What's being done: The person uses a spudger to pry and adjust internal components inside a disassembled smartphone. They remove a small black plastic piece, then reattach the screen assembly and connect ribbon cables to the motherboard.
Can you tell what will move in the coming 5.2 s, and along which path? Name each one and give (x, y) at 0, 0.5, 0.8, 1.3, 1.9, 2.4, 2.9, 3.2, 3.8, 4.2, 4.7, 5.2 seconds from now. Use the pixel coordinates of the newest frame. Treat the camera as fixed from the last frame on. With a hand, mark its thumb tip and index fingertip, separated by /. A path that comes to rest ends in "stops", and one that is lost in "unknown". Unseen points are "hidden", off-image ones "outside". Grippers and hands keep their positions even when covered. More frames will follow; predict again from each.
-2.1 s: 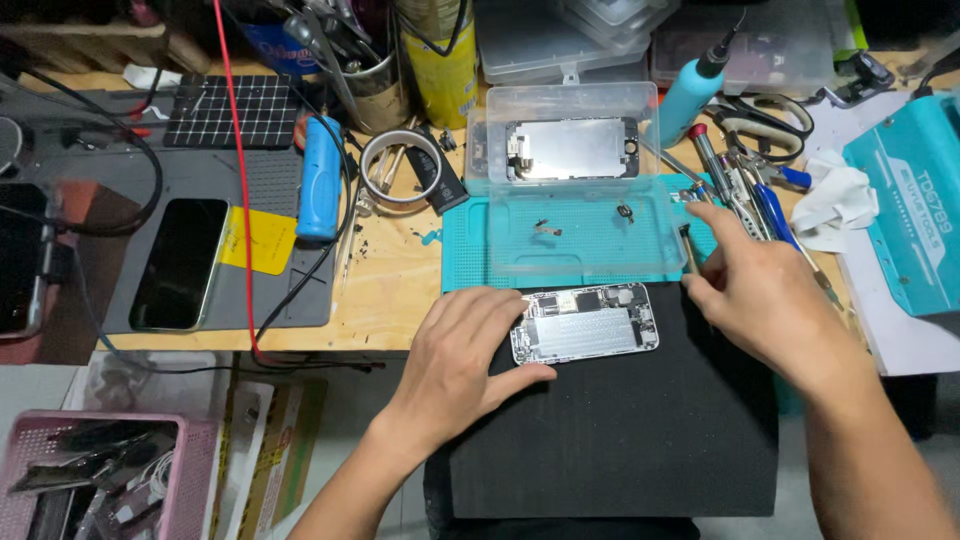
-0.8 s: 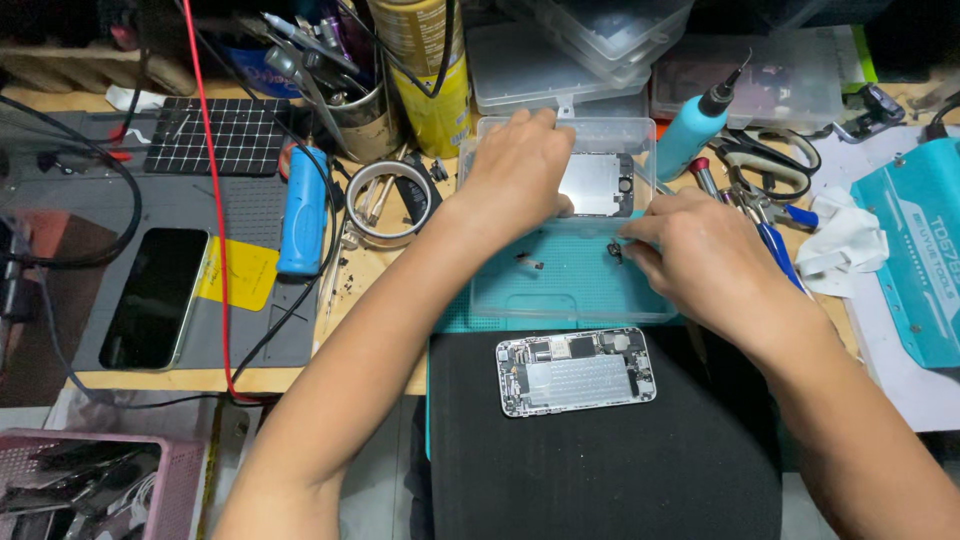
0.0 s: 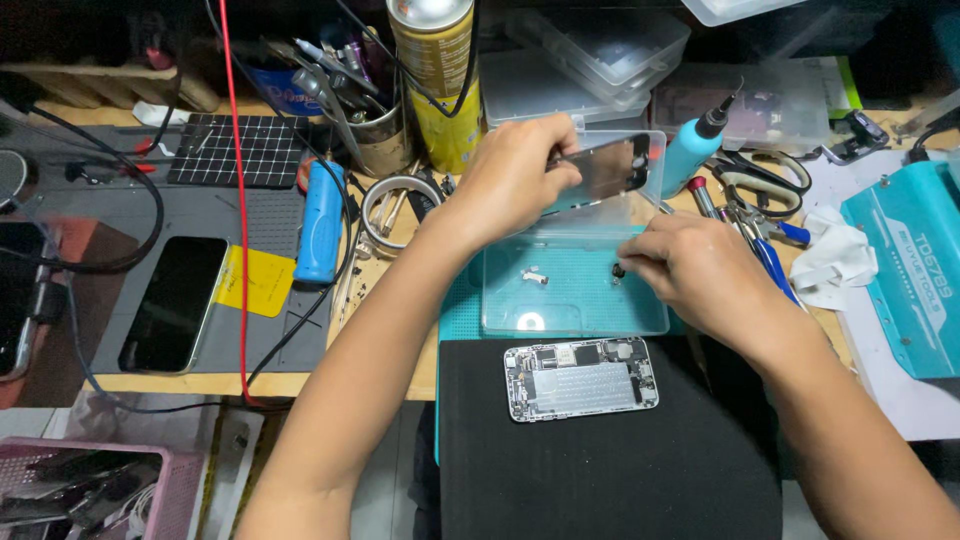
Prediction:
phone screen assembly: (588, 174) (496, 211) (521, 261) (562, 319) (617, 359) (590, 332) (625, 335) (631, 334) (630, 346) (621, 351) (624, 326) (626, 400)
small black home button: (618, 272) (604, 272) (610, 276) (627, 279) (630, 296) (684, 304) (662, 316) (663, 312) (662, 320) (653, 338) (642, 302) (637, 333)
left hand: (575, 175)/(561, 153) (495, 212)/(482, 165) (514, 255)/(504, 197) (560, 293)/(554, 255) (616, 344)/(606, 293) (597, 317)/(605, 279) (628, 330)/(640, 292) (631, 330)/(648, 296) (641, 342)/(653, 304) (630, 403)/(646, 294) (661, 382)/(610, 276) (647, 348)/(633, 340)
right hand: (632, 269)/(623, 254) (618, 278)/(603, 255) (623, 279)/(615, 262) (641, 288)/(641, 274) (645, 309)/(642, 295) (704, 302)/(696, 285) (680, 319)/(681, 301) (676, 320)/(685, 304) (676, 323)/(677, 298) (670, 337)/(660, 312) (674, 337)/(658, 306) (683, 356)/(669, 336)

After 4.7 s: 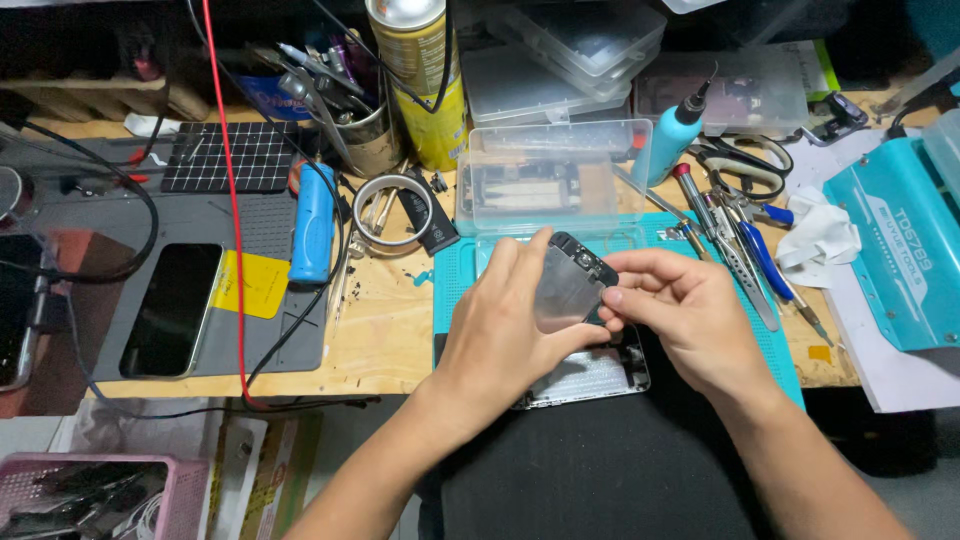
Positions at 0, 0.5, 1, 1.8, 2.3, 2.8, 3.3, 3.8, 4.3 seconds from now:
phone screen assembly: (567, 285) (568, 357) (575, 381) (579, 402) (581, 401) (577, 399) (564, 396) (566, 390) (581, 388)
small black home button: (585, 261) (579, 291) (596, 317) (614, 332) (628, 335) (624, 333) (614, 330) (612, 324) (616, 323)
left hand: (597, 335)/(546, 233) (579, 300)/(568, 295) (596, 325)/(576, 320) (617, 351)/(594, 337) (627, 346)/(597, 341) (625, 345)/(598, 340) (616, 348)/(578, 340) (610, 331)/(588, 328) (617, 333)/(588, 328)
right hand: (617, 294)/(603, 266) (625, 312)/(613, 294) (624, 323)/(613, 322) (637, 345)/(625, 347) (654, 356)/(644, 354) (648, 358)/(653, 355) (638, 353)/(634, 357) (641, 342)/(622, 337) (629, 343)/(624, 338)

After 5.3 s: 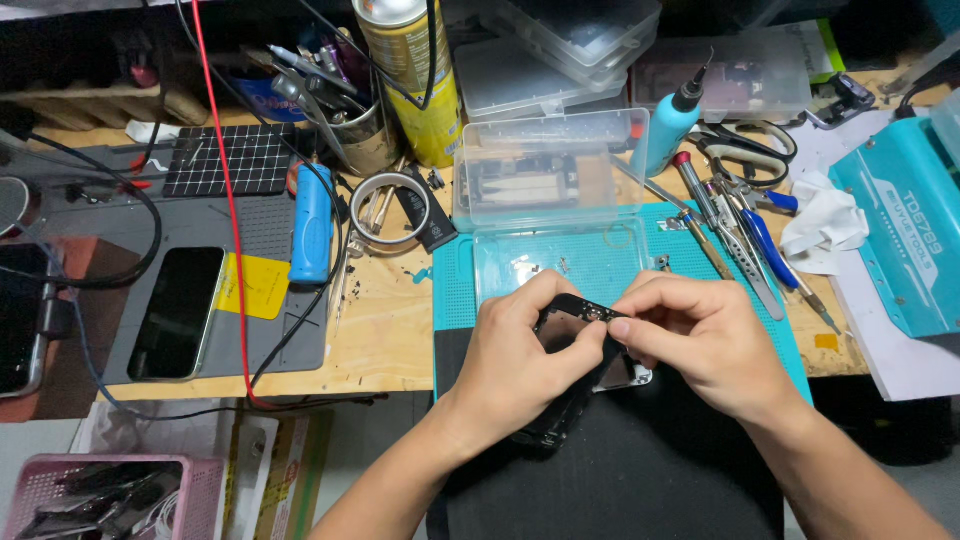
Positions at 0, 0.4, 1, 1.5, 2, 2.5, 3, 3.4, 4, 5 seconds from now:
phone screen assembly: (573, 375) (577, 376) (593, 377) (605, 375) (609, 373) (571, 369) (460, 322) (450, 318) (510, 330) (577, 363)
small black home button: (591, 314) (597, 316) (613, 314) (622, 312) (628, 309) (594, 307) (450, 253) (432, 252) (506, 259) (588, 292)
small silver metal bracket: (525, 266) (525, 266) (525, 266) (525, 266) (525, 266) (525, 266) (525, 266) (523, 268) (581, 251) (594, 296)
left hand: (596, 330)/(576, 317) (603, 333)/(581, 322) (621, 328)/(596, 318) (622, 327)/(610, 311) (628, 323)/(618, 313) (580, 314)/(572, 311) (441, 264)/(449, 251) (429, 270)/(434, 251) (498, 277)/(507, 263) (587, 315)/(582, 286)
right hand: (620, 328)/(614, 326) (625, 333)/(620, 328) (639, 329)/(634, 324) (645, 327)/(641, 322) (651, 323)/(647, 321) (626, 322)/(616, 313) (577, 273)/(568, 254) (542, 274)/(543, 262) (596, 264)/(603, 259) (624, 299)/(611, 288)

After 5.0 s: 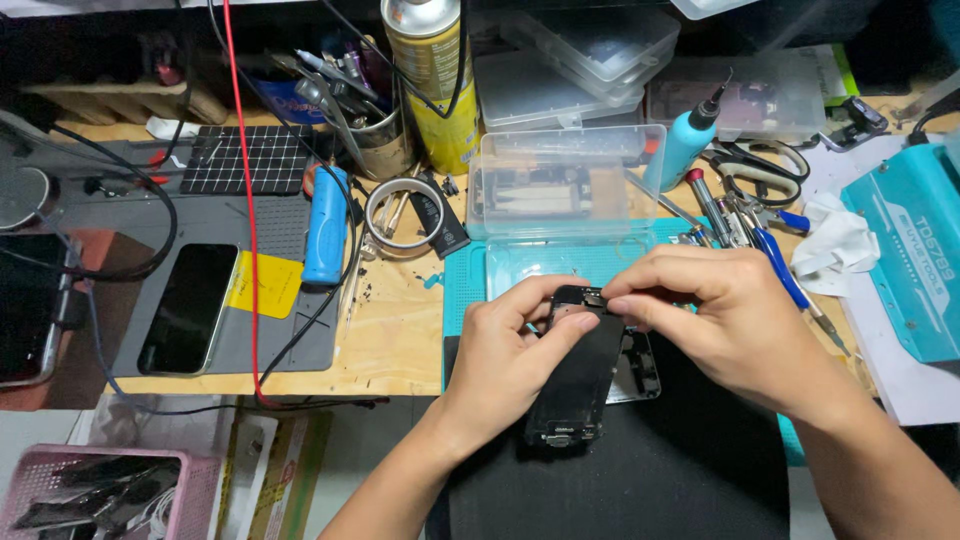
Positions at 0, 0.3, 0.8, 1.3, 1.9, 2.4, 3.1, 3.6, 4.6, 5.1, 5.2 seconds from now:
phone screen assembly: (576, 368) (580, 368) (581, 367) (573, 368) (572, 372) (571, 374) (570, 370) (563, 360) (561, 343) (587, 363) (590, 365)
small silver metal bracket: (595, 300) (600, 302) (599, 304) (588, 300) (581, 302) (577, 302) (582, 298) (627, 276) (633, 277) (620, 286) (616, 293)
left hand: (587, 320)/(584, 291) (594, 324)/(591, 295) (592, 321)/(589, 291) (584, 321)/(581, 292) (581, 323)/(578, 295) (577, 325)/(577, 295) (578, 324)/(575, 293) (571, 315)/(567, 291) (567, 306)/(565, 287) (576, 313)/(576, 282) (577, 316)/(576, 284)
right hand: (624, 305)/(611, 294) (623, 304)/(612, 295) (622, 304)/(622, 299) (613, 307)/(608, 293) (607, 327)/(588, 304) (606, 327)/(589, 302) (618, 318)/(604, 292) (651, 279)/(633, 270) (648, 279)/(627, 267) (652, 279)/(642, 267) (645, 292)/(640, 275)

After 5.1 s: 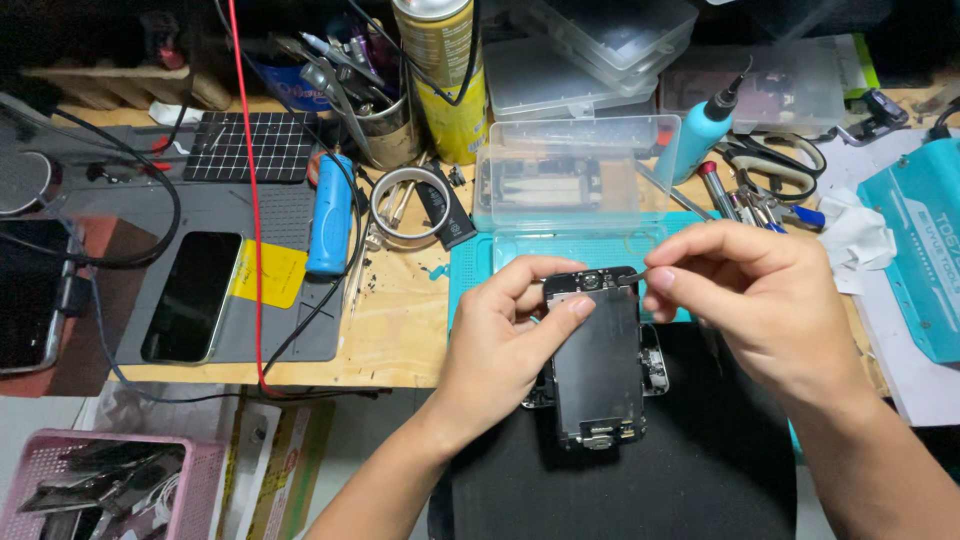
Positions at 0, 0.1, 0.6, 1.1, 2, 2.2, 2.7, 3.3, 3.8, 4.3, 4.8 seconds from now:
phone screen assembly: (595, 357) (599, 359) (604, 360) (600, 357) (600, 354) (599, 355) (598, 350) (591, 360) (591, 374) (600, 356) (570, 334)
small silver metal bracket: (630, 279) (625, 286) (607, 294) (602, 296) (600, 291) (600, 294) (599, 292) (593, 291) (598, 304) (628, 293) (599, 285)
left hand: (586, 307)/(586, 274) (586, 309)/(586, 277) (597, 315)/(592, 280) (594, 317)/(586, 285) (595, 315)/(585, 282) (599, 317)/(586, 283) (598, 311)/(585, 280) (574, 294)/(570, 289) (585, 310)/(580, 303) (618, 293)/(612, 298) (595, 286)/(586, 286)
right hand: (664, 273)/(654, 260) (656, 286)/(652, 268) (640, 296)/(633, 281) (633, 298)/(630, 284) (629, 294)/(626, 281) (629, 293)/(628, 281) (623, 291)/(626, 281) (642, 279)/(643, 254) (622, 308)/(613, 289) (656, 304)/(649, 283) (708, 303)/(713, 280)

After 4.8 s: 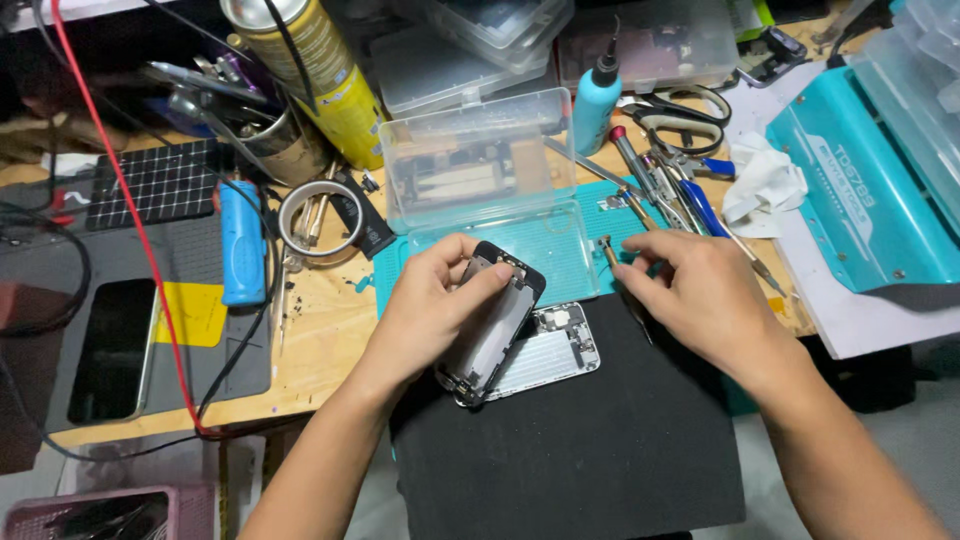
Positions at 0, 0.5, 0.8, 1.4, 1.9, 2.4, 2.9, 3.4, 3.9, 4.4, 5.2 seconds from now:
phone screen assembly: (490, 324) (417, 349) (410, 354) (431, 329) (428, 292) (407, 295) (394, 296) (452, 307) (513, 315) (520, 320) (494, 341)
small silver metal bracket: (511, 270) (493, 272) (482, 273) (457, 276) (447, 283) (427, 285) (413, 286) (477, 296) (541, 307) (547, 316) hidden
brass precision screwdriver: (624, 288) (624, 288) (624, 288) (610, 274) (599, 202) (552, 210) (478, 214) (492, 209) (584, 211) (604, 231) (620, 262)
left hand: (506, 272)/(501, 273) (403, 269)/(443, 281) (391, 271)/(436, 290) (450, 278)/(451, 276) (441, 284)/(413, 260) (417, 286)/(392, 268) (401, 285)/(377, 266) (464, 303)/(442, 277) (536, 315)/(515, 297) (541, 323)/(522, 291) (539, 316)/(525, 302)
right hand: (624, 270)/(628, 246) (580, 255)/(591, 236) (585, 254)/(596, 237) (608, 277)/(641, 282) (608, 209)/(618, 213) (561, 228)/(563, 207) (494, 219)/(496, 201) (511, 213)/(518, 194) (592, 215)/(604, 193) (614, 232)/(630, 212) (644, 258)/(639, 247)

